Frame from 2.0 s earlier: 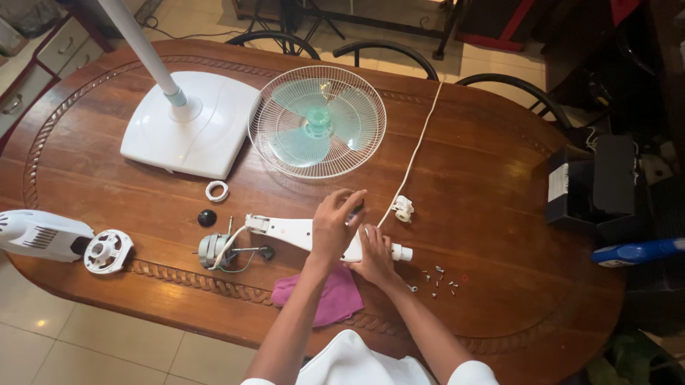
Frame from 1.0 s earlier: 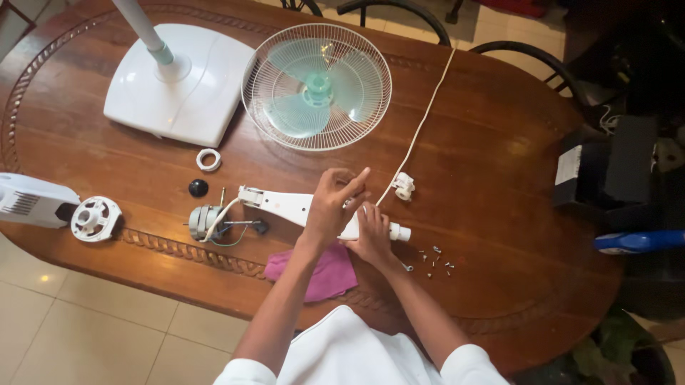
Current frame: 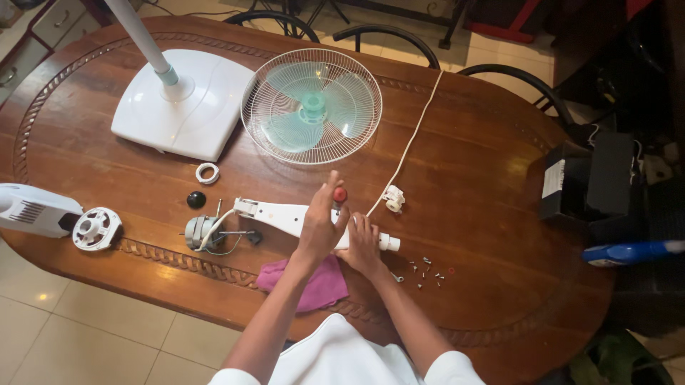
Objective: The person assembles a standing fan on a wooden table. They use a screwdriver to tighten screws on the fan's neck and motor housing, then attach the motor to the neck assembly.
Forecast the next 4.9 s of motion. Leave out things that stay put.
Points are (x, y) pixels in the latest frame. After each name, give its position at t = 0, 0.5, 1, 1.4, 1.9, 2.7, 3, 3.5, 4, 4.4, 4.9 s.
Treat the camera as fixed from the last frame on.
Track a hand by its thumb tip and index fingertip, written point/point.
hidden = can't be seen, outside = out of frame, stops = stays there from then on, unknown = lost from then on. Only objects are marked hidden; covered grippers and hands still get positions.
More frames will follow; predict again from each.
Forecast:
left hand: (347, 205)/(336, 173) (348, 209)/(353, 188) (348, 207)/(345, 181) (348, 207)/(349, 186) (343, 208)/(341, 186) (356, 206)/(347, 184) (350, 202)/(343, 184) (342, 202)/(333, 177) (344, 204)/(338, 178) (349, 222)/(337, 203) (349, 224)/(336, 201)
right hand: (332, 253)/(350, 212) (334, 253)/(348, 214) (332, 253)/(347, 214) (333, 254)/(349, 215) (332, 253)/(347, 212) (336, 252)/(352, 215) (334, 253)/(351, 211) (332, 255)/(349, 209) (336, 215)/(338, 173) (339, 190)/(339, 174) (326, 199)/(340, 181)

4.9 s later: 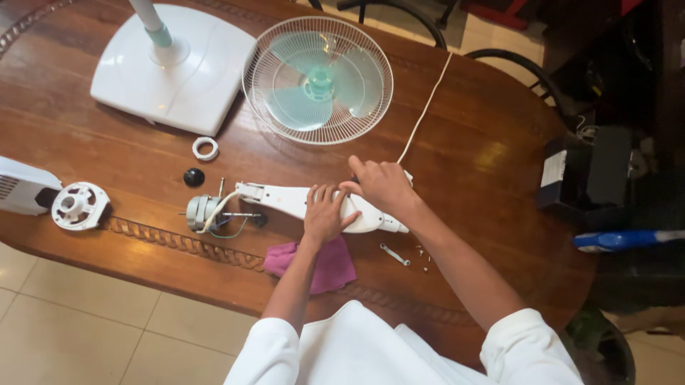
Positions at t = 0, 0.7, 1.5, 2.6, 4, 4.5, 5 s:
left hand: (359, 212)/(346, 188) (360, 210)/(347, 188) (359, 225)/(346, 193) (356, 227)/(349, 191) (347, 235)/(347, 190) (345, 235)/(343, 191) (341, 234)/(342, 189)

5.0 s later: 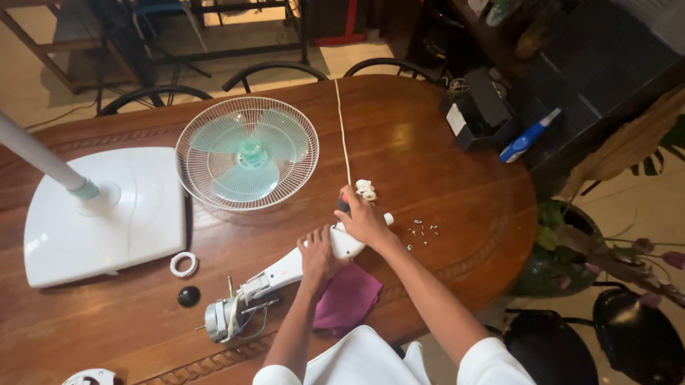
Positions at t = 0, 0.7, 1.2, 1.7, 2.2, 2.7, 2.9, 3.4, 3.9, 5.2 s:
red and black screwdriver: (344, 206) (341, 209) (332, 215) (330, 226) (322, 229) (318, 228) (316, 228) (309, 228) (309, 229) (301, 239)
left hand: (349, 262)/(327, 225) (309, 279)/(284, 249) (308, 280)/(283, 249) (307, 278)/(282, 248) (319, 281)/(283, 252) (325, 272)/(290, 249) (323, 276)/(290, 246) stops
right hand: (336, 213)/(344, 196) (334, 216)/(343, 184) (330, 218)/(336, 187) (329, 229)/(332, 201) (320, 234)/(325, 205) (317, 234)/(318, 207) (315, 235)/(316, 208) (309, 233)/(310, 210) (308, 236)/(308, 212) (293, 247)/(302, 233)

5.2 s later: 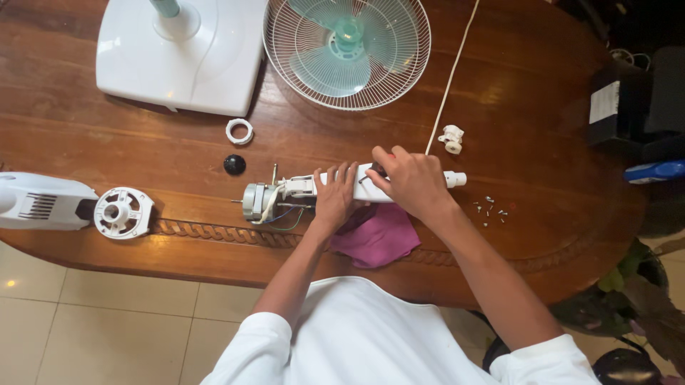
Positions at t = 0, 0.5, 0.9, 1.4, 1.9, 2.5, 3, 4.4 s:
right hand: (368, 173)/(383, 163) (363, 182)/(373, 157) (362, 186)/(357, 164) (368, 167)/(381, 141) (368, 166)/(378, 150) (369, 177)/(372, 139) (372, 175)/(377, 156) (365, 180)/(371, 156)

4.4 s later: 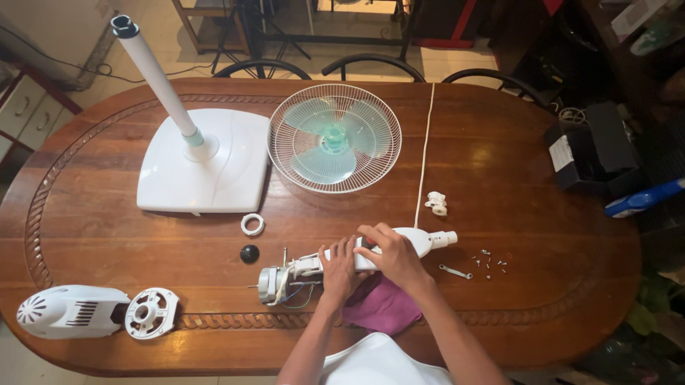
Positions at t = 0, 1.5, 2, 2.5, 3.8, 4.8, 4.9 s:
right hand: (359, 251)/(361, 229) (354, 252)/(357, 231) (358, 249)/(356, 225) (361, 249)/(361, 230) (361, 245)/(364, 228) (361, 238)/(381, 228) (362, 241)/(379, 226)

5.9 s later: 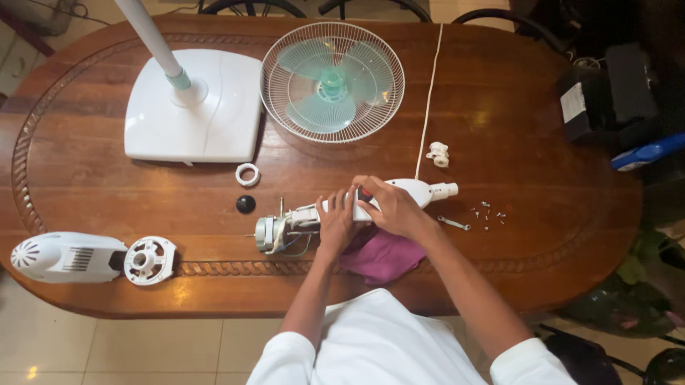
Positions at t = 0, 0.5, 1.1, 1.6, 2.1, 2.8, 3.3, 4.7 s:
red and black screwdriver: (364, 195) (367, 189) (375, 184) (382, 190) (390, 182) (407, 236) (415, 261) (424, 177)
white fan neck with attached motor: (347, 207) (349, 207) (348, 208) (350, 208) (348, 211) (351, 205) (353, 200) (372, 199)
left hand: (368, 222)/(352, 185) (367, 223)/(356, 185) (370, 226)/(351, 189) (372, 227)/(354, 190) (373, 229)/(355, 191) (375, 229)/(354, 188) (370, 213)/(353, 186) (425, 169)/(414, 155)
right hand: (358, 205)/(358, 182) (357, 198)/(365, 176) (358, 189)/(378, 177) (365, 193)/(385, 181) (377, 184)/(396, 160) (395, 238)/(402, 203) (400, 259)/(409, 249) (443, 227)/(441, 200)

